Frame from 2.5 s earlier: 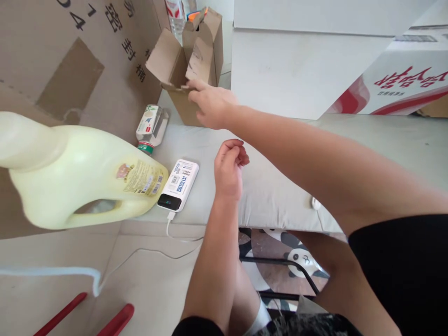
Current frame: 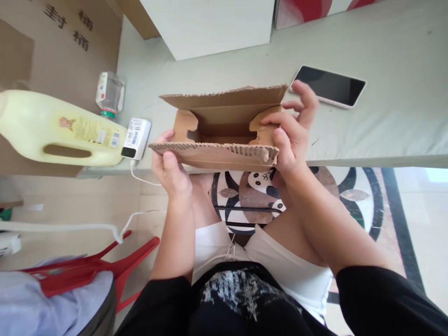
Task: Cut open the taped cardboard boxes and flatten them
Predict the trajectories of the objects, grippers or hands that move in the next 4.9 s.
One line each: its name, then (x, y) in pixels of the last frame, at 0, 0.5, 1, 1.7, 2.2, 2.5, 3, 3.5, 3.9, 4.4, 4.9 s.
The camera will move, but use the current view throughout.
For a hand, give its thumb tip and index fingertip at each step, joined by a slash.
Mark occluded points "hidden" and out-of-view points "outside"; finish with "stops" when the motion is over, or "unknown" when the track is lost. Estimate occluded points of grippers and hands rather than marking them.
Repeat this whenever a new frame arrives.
small brown cardboard box: (223, 126) (229, 138) (233, 137) (233, 135) (206, 109) (198, 85) (231, 112) (223, 121) (225, 121) (225, 121) (229, 120)
white utility knife: (261, 104) (261, 104) (261, 104) (261, 104) (261, 104) (261, 104) (261, 104) (261, 104) (267, 119) (288, 94) (344, 103)
left hand: (167, 152)/(173, 138) (181, 143)/(171, 131) (188, 139)/(189, 130) (190, 139)/(196, 127) (151, 144)/(155, 135) (176, 141)/(188, 138) (197, 152)/(198, 150) (216, 160)/(231, 140) (217, 161)/(233, 140) (217, 160)/(232, 140) (220, 158)/(235, 137)
right hand: (277, 135)/(261, 127) (282, 135)/(268, 121) (283, 130)/(263, 129) (295, 126)/(279, 105) (263, 137)/(237, 131) (254, 157)/(236, 129) (276, 150)/(256, 138) (284, 124)/(275, 120) (269, 139)/(265, 134) (287, 116)/(286, 105) (318, 122)/(332, 109)

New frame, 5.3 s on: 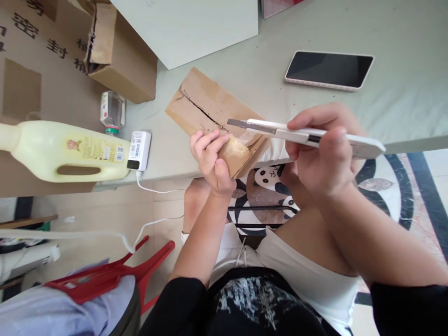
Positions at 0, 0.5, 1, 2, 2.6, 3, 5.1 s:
small brown cardboard box: (217, 121) (219, 120) (222, 120) (231, 85) (228, 81) (222, 80) (226, 72)
white utility knife: (308, 137) (310, 134) (309, 136) (311, 101) (235, 88) (241, 93) (287, 99)
left hand: (218, 163)/(231, 139) (216, 162)/(230, 140) (216, 160)/(230, 138) (214, 126)/(232, 113) (213, 125)/(234, 114) (216, 122)/(235, 110) (231, 134)/(205, 94)
right hand: (340, 124)/(292, 133) (300, 120)/(287, 138) (299, 120)/(286, 137) (301, 101)/(293, 120) (267, 105)/(267, 102) (271, 108)/(266, 105) (277, 127)/(263, 115)

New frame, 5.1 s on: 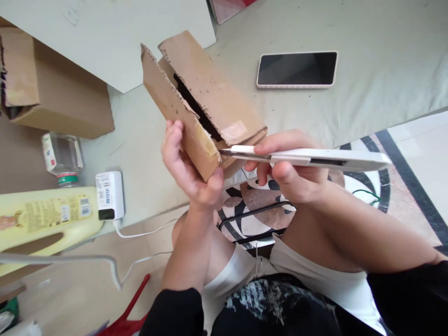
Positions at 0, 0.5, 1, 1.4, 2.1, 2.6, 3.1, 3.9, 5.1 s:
small brown cardboard box: (199, 105) (189, 102) (184, 100) (181, 109) (188, 105) (198, 113) (188, 143) (150, 102) hidden
white utility knife: (307, 157) (259, 135) (242, 158) stops
right hand: (283, 167)/(258, 148) (253, 143)/(243, 124) (247, 149)/(231, 137) (231, 149)/(219, 132) (224, 148)/(237, 125) (265, 114)/(253, 112) (263, 119)/(255, 131) (235, 135)/(246, 137) outside

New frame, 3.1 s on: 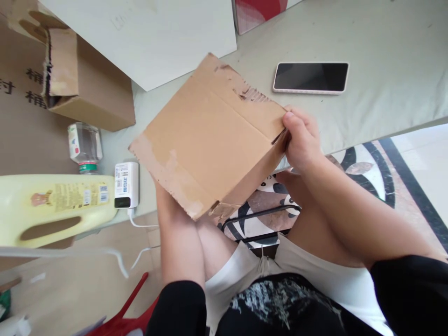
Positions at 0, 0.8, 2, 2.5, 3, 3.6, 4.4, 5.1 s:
small brown cardboard box: (210, 135) (186, 94) hidden hidden hidden hidden hidden hidden
small brown cardboard box: (89, 81) (89, 81) (89, 81) (89, 81) (89, 81) (104, 72) (195, 135) (199, 144)
left hand: (153, 141)/(170, 139) (130, 134)/(147, 127) (142, 113)/(160, 125) (145, 136)/(126, 127) (116, 141)/(110, 145) (111, 161)/(102, 162) (97, 145)/(104, 134) (124, 130)/(130, 137)
right hand: (284, 114)/(272, 127) (258, 127)/(264, 132) outside (332, 26)/(325, 13) (92, 122)/(79, 127) (111, 113)/(118, 114) (223, 160)/(212, 154) (236, 172)/(226, 147)

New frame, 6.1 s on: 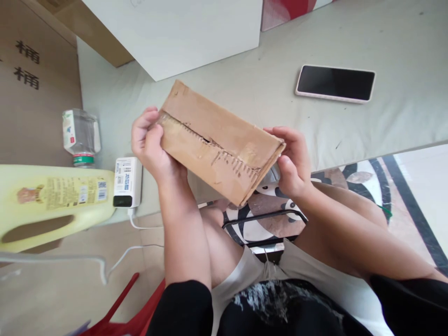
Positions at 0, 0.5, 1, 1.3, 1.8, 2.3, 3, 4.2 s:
small brown cardboard box: (218, 143) (201, 160) (197, 60) (201, 54) (230, 89) (221, 103) (220, 103) (226, 103)
right hand: (278, 162)/(272, 132) (261, 169)/(252, 137) (260, 164)/(261, 119) (262, 166)/(262, 122) (263, 168)/(258, 132) (269, 160)/(272, 121) (259, 167)/(257, 137) (280, 153)/(283, 125)

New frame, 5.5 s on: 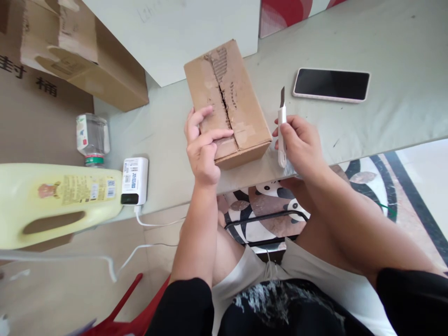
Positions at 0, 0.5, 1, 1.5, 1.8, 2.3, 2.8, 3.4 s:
white utility knife: (282, 129) (295, 111) (344, 126) (290, 177) (277, 177) (273, 178) (271, 176) hidden
left hand: (213, 144)/(233, 136) (225, 144)/(242, 132) (243, 153)/(233, 131) (241, 152)/(235, 132) (242, 152)/(234, 133) (241, 152)/(235, 133) (241, 151)/(235, 133) (253, 158)/(228, 130)
right hand: (279, 123)/(274, 129) (296, 111)/(297, 109) (348, 109)/(319, 119) (263, 163)/(257, 163) (257, 161)/(253, 161) (254, 162)/(251, 163) (256, 158)/(252, 160) unknown

